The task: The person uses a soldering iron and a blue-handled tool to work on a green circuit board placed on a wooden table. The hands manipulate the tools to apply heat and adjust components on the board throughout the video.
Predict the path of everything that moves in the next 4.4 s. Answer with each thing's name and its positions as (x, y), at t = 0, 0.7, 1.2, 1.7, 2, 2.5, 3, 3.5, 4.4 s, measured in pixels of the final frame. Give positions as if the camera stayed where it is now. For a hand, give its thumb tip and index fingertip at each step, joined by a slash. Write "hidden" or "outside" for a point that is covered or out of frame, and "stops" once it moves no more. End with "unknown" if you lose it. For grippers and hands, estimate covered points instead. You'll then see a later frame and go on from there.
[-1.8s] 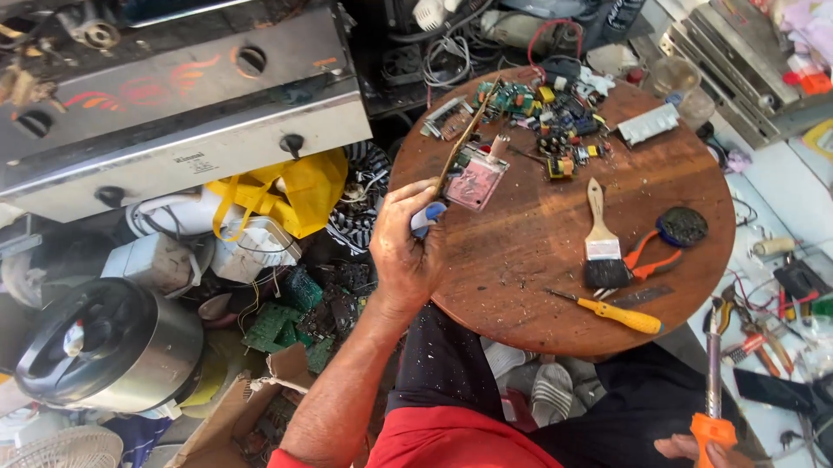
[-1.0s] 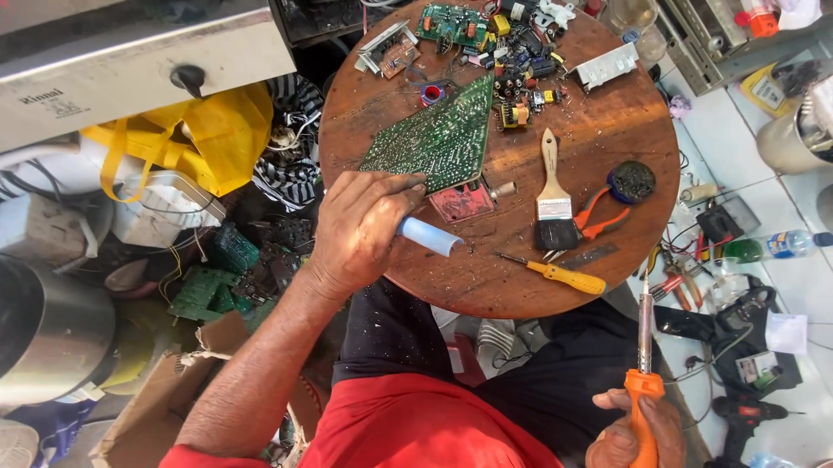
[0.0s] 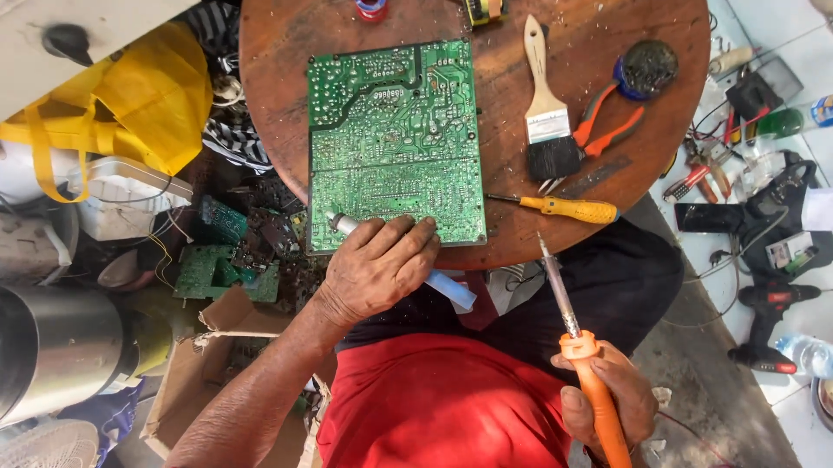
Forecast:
blue and silver desoldering pump: (406, 264) (418, 265) (345, 301) (368, 168) (402, 164) (413, 168) (413, 167) (416, 168) (429, 154)
orange-handled soldering iron: (579, 346) (562, 339) (566, 344) (563, 334) (562, 330) (552, 326) stops
left hand: (430, 252)/(437, 242) (436, 258)/(449, 243) (395, 259)/(390, 260) (348, 164)/(371, 141) (405, 164)/(414, 137) (416, 164)/(428, 143) (417, 166)/(429, 145) (419, 165)/(431, 145) (435, 152)/(445, 129)
right hand: (570, 391)/(595, 364) (543, 370)/(576, 358) (553, 374)/(580, 362) (558, 367)/(578, 348) (561, 361)/(584, 348) (559, 347)/(572, 333) (555, 343)/(569, 333) (556, 346)/(569, 335) (558, 346)/(576, 334)

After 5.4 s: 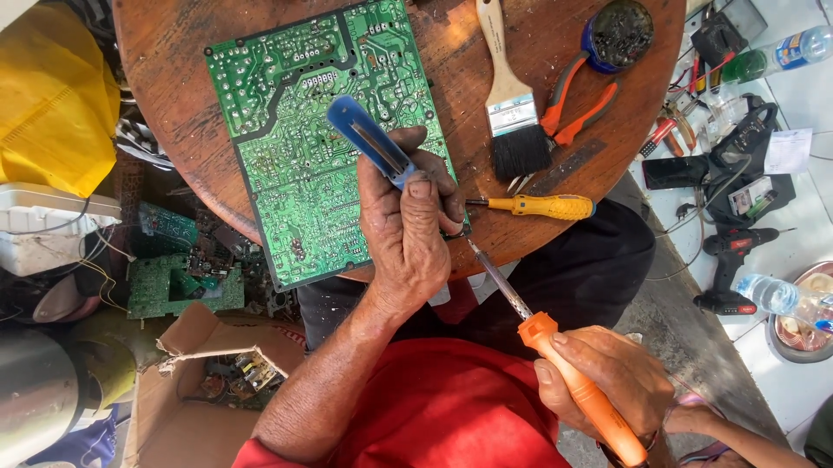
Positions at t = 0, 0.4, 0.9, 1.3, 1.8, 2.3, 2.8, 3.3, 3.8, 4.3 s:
blue and silver desoldering pump: (401, 170) (345, 225) (362, 218) (395, 201) (417, 180) (417, 176) (426, 185) (311, 241) (313, 244) (221, 255)
left hand: (415, 180)/(418, 140) (255, 234)/(393, 236) (308, 209)/(413, 231) (388, 203)/(398, 177) (425, 202)/(427, 159) (431, 197)/(433, 148) (435, 199)/(446, 166) (228, 280)/(356, 252) (254, 257)/(357, 264) (172, 274)/(238, 222)

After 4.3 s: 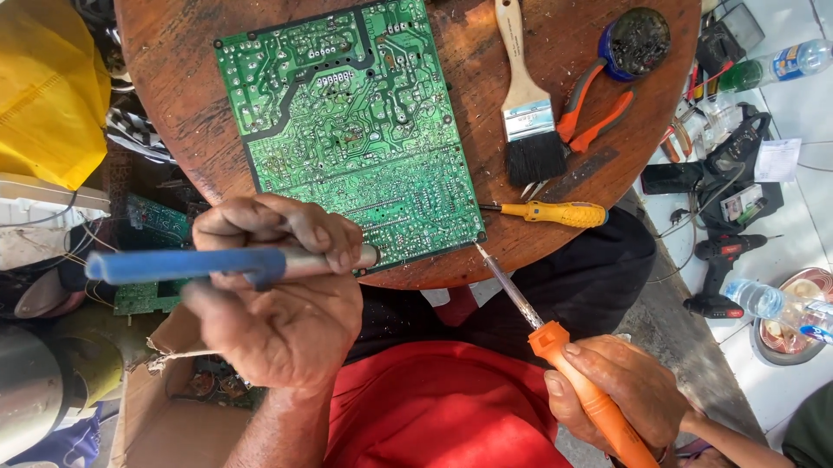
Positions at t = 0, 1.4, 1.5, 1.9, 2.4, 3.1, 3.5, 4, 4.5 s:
blue and silver desoldering pump: (254, 265) (301, 213) (314, 206) (339, 196) (358, 183) (406, 164) (412, 163) (421, 164) (432, 164)
left hand: (207, 287)/(268, 230) (304, 232)/(331, 187) (317, 223)/(340, 183) (346, 213)/(367, 171) (369, 202)/(392, 158) (421, 181)/(434, 142) (425, 181)/(437, 141) (433, 178)/(445, 140) (445, 179)/(456, 141)
right hand: (553, 377)/(574, 351) (559, 373)/(587, 334) (555, 368)/(582, 334) (551, 369)/(576, 337) (552, 370)/(574, 339) (555, 369)/(577, 339) (566, 364)/(585, 338) (560, 368)/(579, 340) (560, 371)/(580, 338)

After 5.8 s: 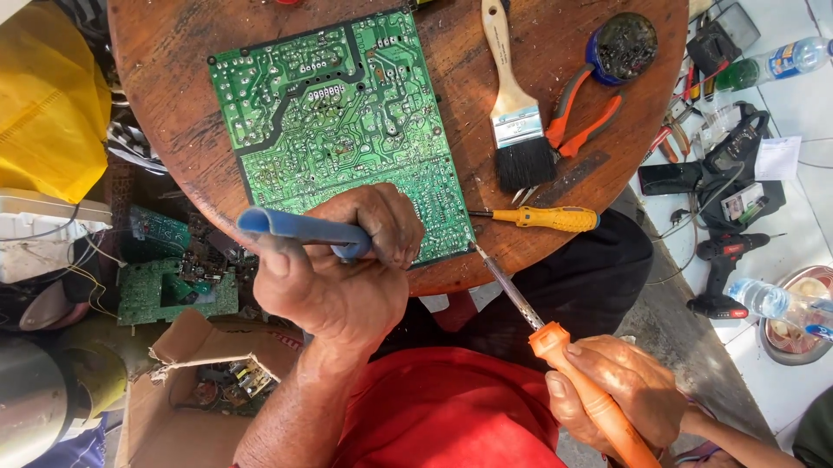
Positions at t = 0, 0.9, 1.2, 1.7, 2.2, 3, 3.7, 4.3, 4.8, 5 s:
blue and silver desoldering pump: (344, 238) (367, 208) (355, 203) (428, 271) (340, 290) (269, 275) (330, 224) (341, 218) (404, 203) (413, 197)
orange-handled soldering iron: (549, 342) (543, 345) (550, 345) (567, 344) (573, 342) (541, 354) (538, 349) stops
left hand: (283, 244)/(388, 262) (367, 225)/(383, 190) (392, 231)/(372, 204) (411, 283)/(430, 229) (367, 258)/(348, 250) (288, 292)/(296, 251) (338, 257)/(359, 185) (372, 243)/(370, 181) (428, 220)/(431, 172) (434, 214)/(439, 170)
right hand: (557, 375)/(577, 348) (547, 384)/(571, 355) (558, 380)/(578, 352) (569, 372)/(593, 353) (578, 372)/(604, 351) (547, 386)/(568, 364) (543, 379)/(560, 359) (543, 380)/(559, 361) (546, 381)/(559, 360) (553, 379)/(567, 358)

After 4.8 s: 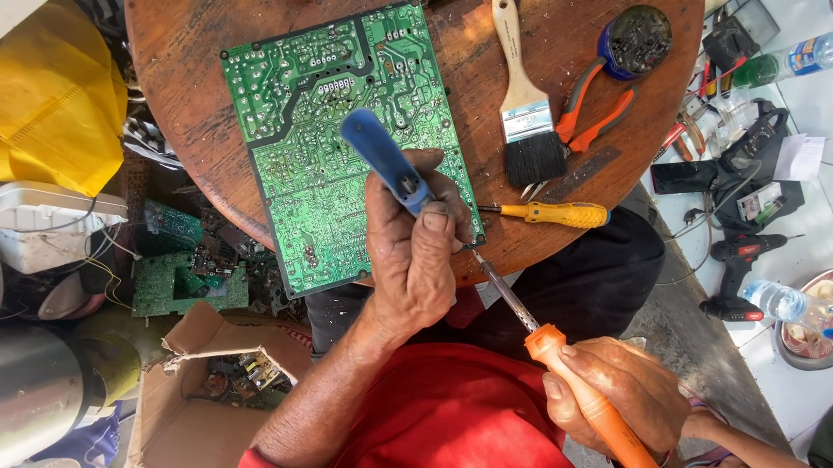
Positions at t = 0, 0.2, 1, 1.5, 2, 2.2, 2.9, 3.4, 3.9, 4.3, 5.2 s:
blue and silver desoldering pump: (411, 192) (421, 188) (415, 189) (428, 189) (439, 194) (421, 200) (338, 252) (353, 244) (355, 226) (366, 210) (395, 207)
left hand: (435, 209)/(440, 163) (441, 204)/(447, 161) (434, 205)/(438, 159) (449, 207)/(453, 160) (457, 211)/(461, 170) (438, 225)/(444, 179) (277, 261)/(392, 274) (336, 247)/(352, 208) (359, 223)/(360, 206) (369, 213)/(388, 178) (378, 220)/(403, 150)
right hand: (552, 375)/(566, 354) (559, 374)/(574, 352) (556, 372)/(571, 353) (561, 372)/(572, 353) (560, 371)/(575, 353) (567, 377)/(583, 355) (563, 384)/(580, 363) (549, 380)/(570, 359) (547, 375)/(566, 354) (549, 374)/(573, 355) (549, 375)/(565, 354)

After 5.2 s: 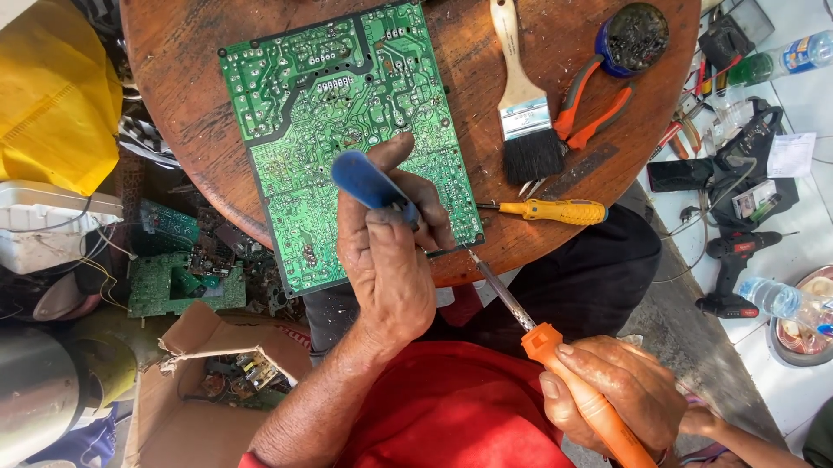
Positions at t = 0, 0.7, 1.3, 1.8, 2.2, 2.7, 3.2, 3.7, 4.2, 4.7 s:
green circuit board: (351, 146) (351, 146) (351, 146) (351, 146) (351, 146) (352, 151) (360, 135) (360, 130) (351, 147) (351, 147)
blue and silver desoldering pump: (397, 205) (425, 196) (428, 194) (429, 198) (439, 198) (337, 270) (382, 262) (390, 230) (387, 148) (378, 159)
orange-handled soldering iron: (543, 343) (542, 340) (544, 342) (544, 342) (544, 338) (570, 356) (555, 359) (571, 324) (558, 309) (553, 304)
left hand: (380, 219)/(404, 149) (456, 215)/(443, 150) (453, 211)/(448, 152) (456, 212)/(451, 156) (461, 214)/(463, 166) (372, 279)/(344, 242) (388, 263)/(375, 248) (420, 242)/(388, 233) (394, 149)/(408, 116) (393, 167)/(403, 127)
right hand: (549, 373)/(565, 352) (550, 370)/(570, 349) (549, 374)/(568, 353) (548, 374)/(569, 355) (547, 366)/(566, 349) (573, 381)/(590, 367) (556, 385)/(576, 368) (571, 353)/(592, 337) (562, 335)/(581, 317) (558, 328)/(574, 308)

